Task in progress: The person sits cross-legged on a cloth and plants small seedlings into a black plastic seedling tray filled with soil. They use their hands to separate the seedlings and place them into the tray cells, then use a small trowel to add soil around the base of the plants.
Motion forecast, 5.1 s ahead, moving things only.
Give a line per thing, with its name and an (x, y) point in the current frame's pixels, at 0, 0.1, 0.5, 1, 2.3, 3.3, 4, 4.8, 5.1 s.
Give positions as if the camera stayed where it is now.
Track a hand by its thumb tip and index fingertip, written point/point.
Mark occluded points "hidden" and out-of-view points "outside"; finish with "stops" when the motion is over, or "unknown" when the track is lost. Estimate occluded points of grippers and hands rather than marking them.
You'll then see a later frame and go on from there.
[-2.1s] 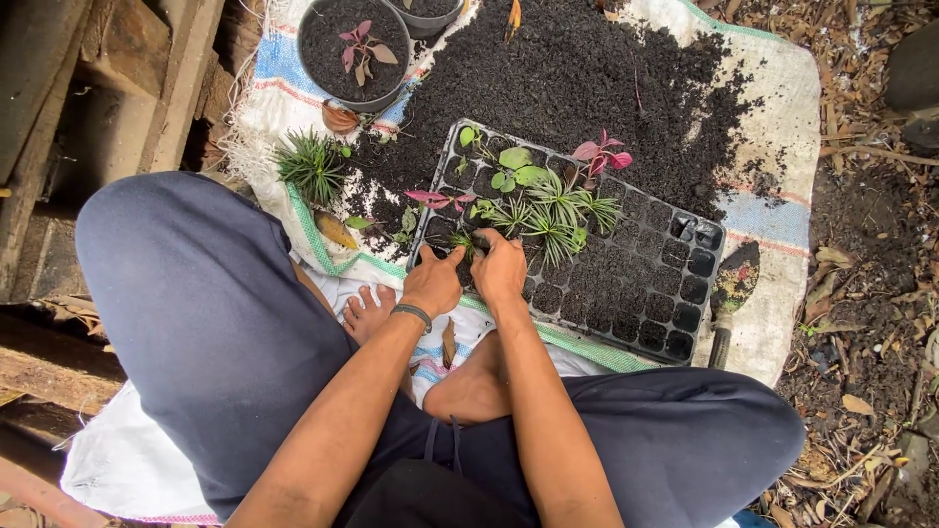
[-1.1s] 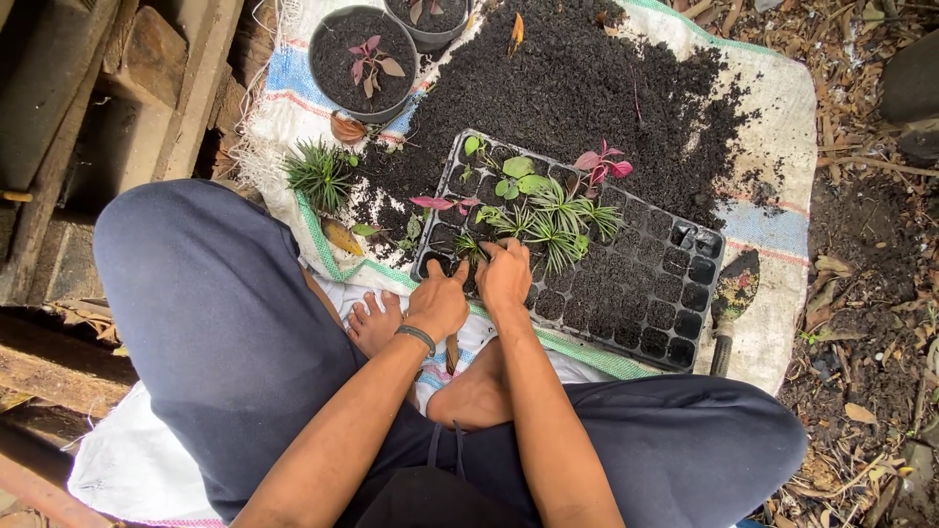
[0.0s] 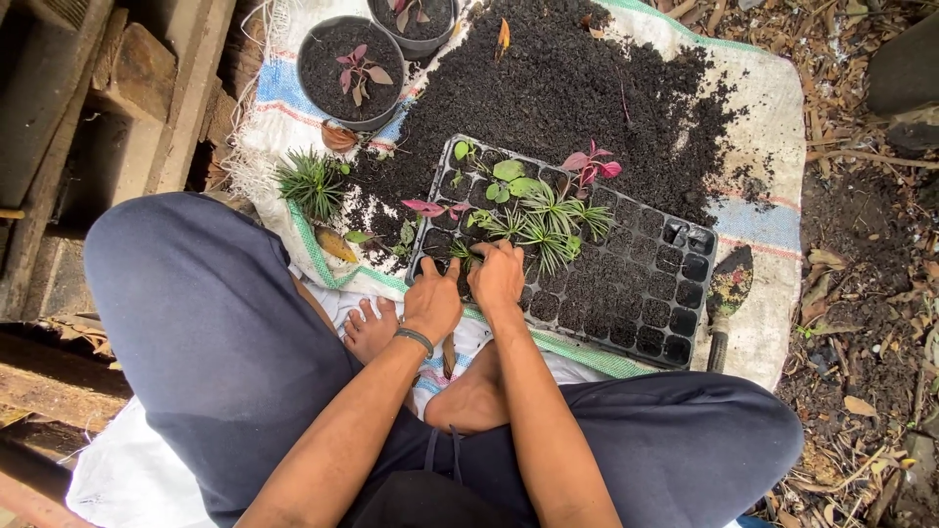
small seedling with a single light green leaf: (357, 236) (357, 236) (357, 236) (357, 236) (357, 236) hidden hidden (426, 226) (540, 250)
left hand: (452, 294)/(455, 261) (452, 296)/(452, 260) (458, 298)/(457, 262) (448, 289)/(458, 259) (454, 282)/(462, 256) (401, 234)/(398, 243) (373, 183)/(374, 192) (365, 197)/(364, 195) (456, 286)/(467, 265)
right hand: (476, 264)/(472, 253) (479, 264)/(479, 251) (478, 266)/(478, 257) (479, 266)/(477, 257) (478, 264)/(477, 255) (461, 247)/(465, 232) (382, 229)/(384, 210) (428, 236)/(427, 220) (544, 255)/(545, 247)

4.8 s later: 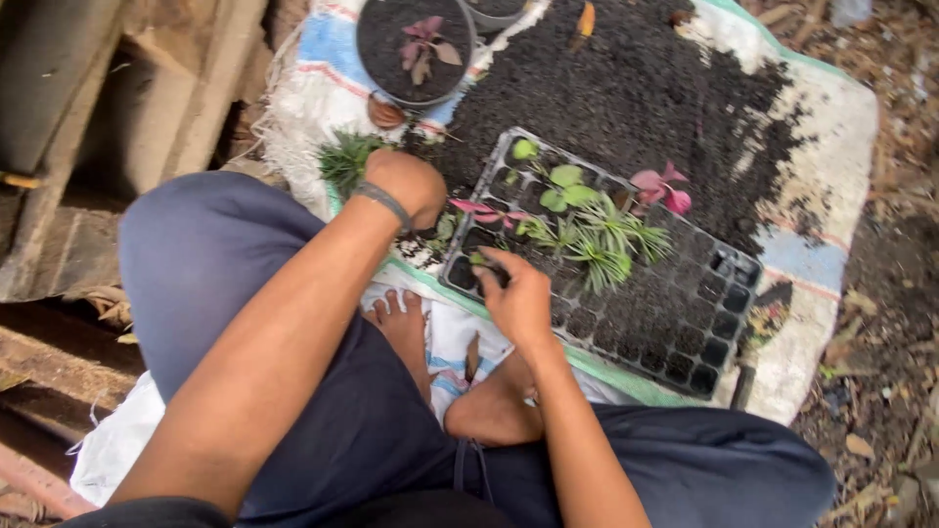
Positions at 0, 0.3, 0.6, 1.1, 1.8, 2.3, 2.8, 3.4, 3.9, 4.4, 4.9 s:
small seedling with a single light green leaf: (478, 260) (590, 297) (595, 306) (583, 311) (573, 307) (568, 302) (546, 287) stops
left hand: (412, 215)/(410, 210) (500, 325)/(511, 300) (517, 328)/(532, 288) (517, 327)/(524, 285) (526, 326)/(529, 290) (530, 324)/(527, 293) (517, 331)/(517, 294) (511, 328)/(518, 287) (515, 334)/(521, 288) (510, 342)/(522, 301) (516, 321)/(522, 291)
right hand: (480, 271)/(480, 253) (593, 302)/(595, 294) (594, 312)/(596, 306) (585, 316)/(584, 307) (575, 313)/(574, 303) (569, 308)/(569, 300) (548, 295)/(546, 282) stops

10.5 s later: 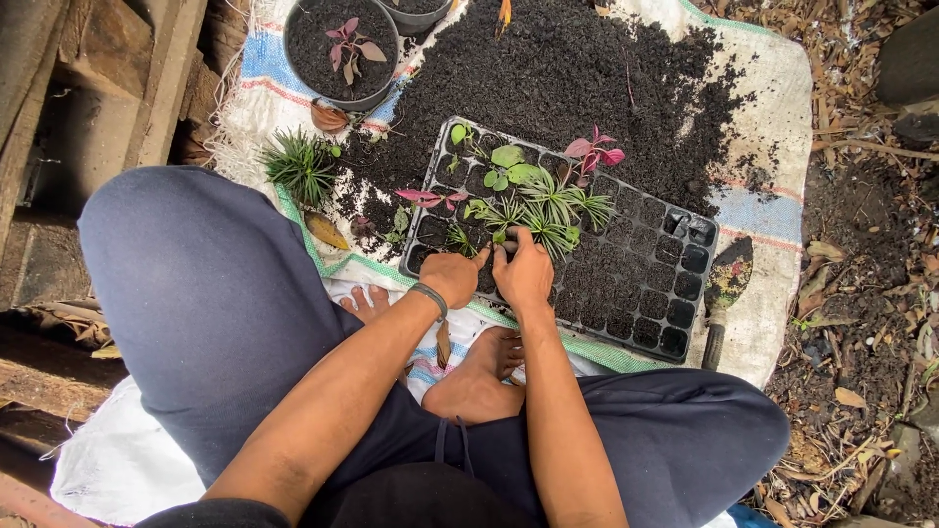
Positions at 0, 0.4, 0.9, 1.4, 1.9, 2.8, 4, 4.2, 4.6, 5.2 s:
seedling with several broad dull green leaves: (399, 224) (399, 224) (399, 224) (399, 224) (399, 224) (399, 224) (399, 224) (399, 224) (399, 224) (417, 196)
left hand: (464, 281)/(482, 254) (470, 285)/(484, 260) (470, 290)/(479, 264) (473, 283)/(463, 281) (348, 141)/(336, 151) (360, 89)/(363, 111) (346, 106)/(341, 124) (342, 105)/(340, 123) (352, 146)/(350, 157) (382, 252)/(393, 239)
right hand: (498, 252)/(508, 237) (499, 252)/(506, 241) (514, 252)/(521, 237) (504, 249)/(510, 242) (419, 192)/(421, 179) (405, 197)/(410, 178) (404, 210)/(404, 206) (404, 212)/(400, 204) (404, 212)/(400, 200) (413, 213)/(412, 192)

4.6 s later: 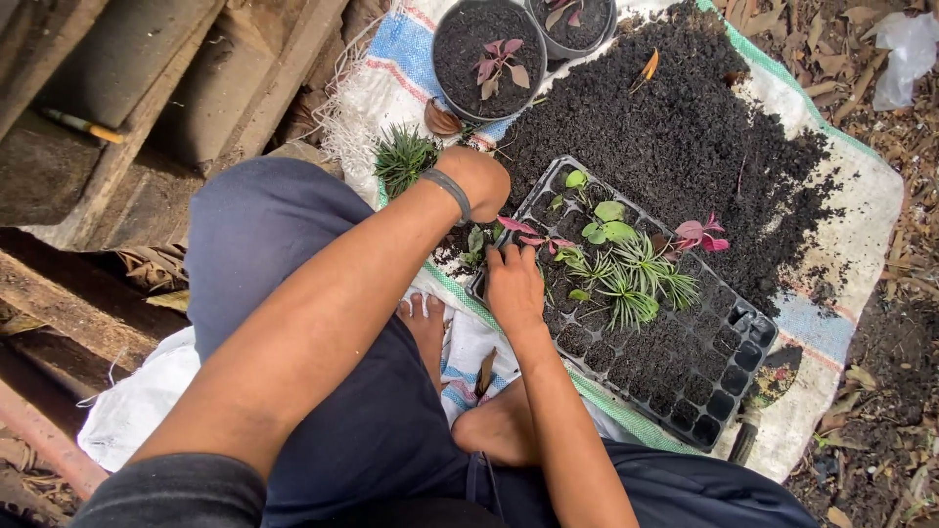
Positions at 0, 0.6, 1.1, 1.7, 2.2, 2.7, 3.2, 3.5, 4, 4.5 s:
seedling with several broad dull green leaves: (474, 245) (496, 236) (526, 244) (527, 249) (526, 250) (523, 256) stops
left hand: (475, 199)/(468, 209) (465, 308)/(474, 291) (467, 295)/(487, 260) (475, 293)/(501, 253) (470, 292)/(497, 259) (473, 227)/(486, 210) (475, 224)/(492, 202) (498, 222)/(521, 187) (488, 206)/(488, 214) (490, 274)/(490, 260)
right hand: (493, 266)/(492, 253) (503, 271)/(508, 250) (520, 270)/(525, 259) (523, 273)/(527, 265) (523, 275)/(528, 266) (521, 280)/(528, 269) (523, 281)/(528, 274) (519, 280)/(523, 274) (523, 278)/(533, 262) (526, 283)/(537, 265)

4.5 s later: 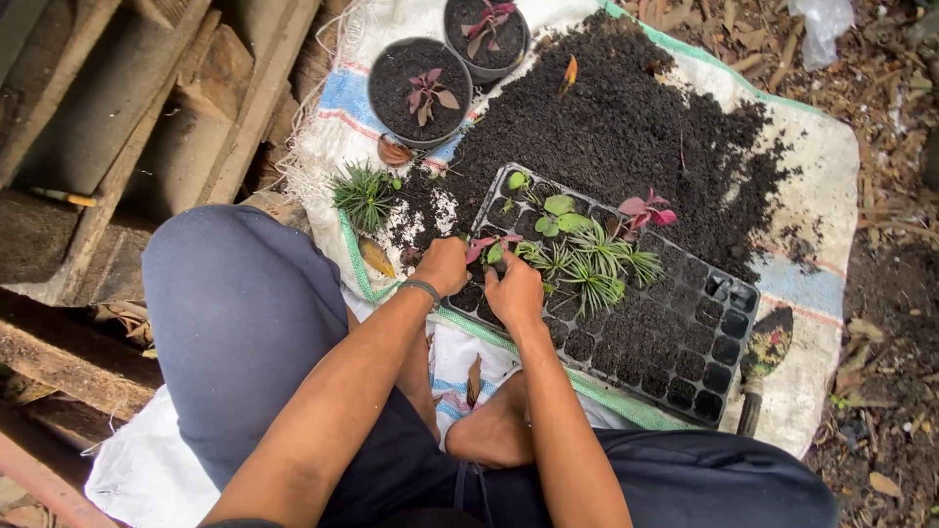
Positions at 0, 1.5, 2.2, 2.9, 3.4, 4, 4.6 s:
left hand: (465, 275)/(464, 262) (466, 279)/(466, 277) (466, 264)/(461, 246) (467, 263)/(449, 236) (473, 266)/(465, 237) (465, 268)/(456, 243) (434, 280)/(430, 278)
right hand: (492, 271)/(501, 254) (488, 280)/(495, 269) (490, 279)/(493, 271) (487, 276)/(497, 267) (485, 276)/(492, 267) (488, 277)/(496, 267) (531, 331)/(534, 313)

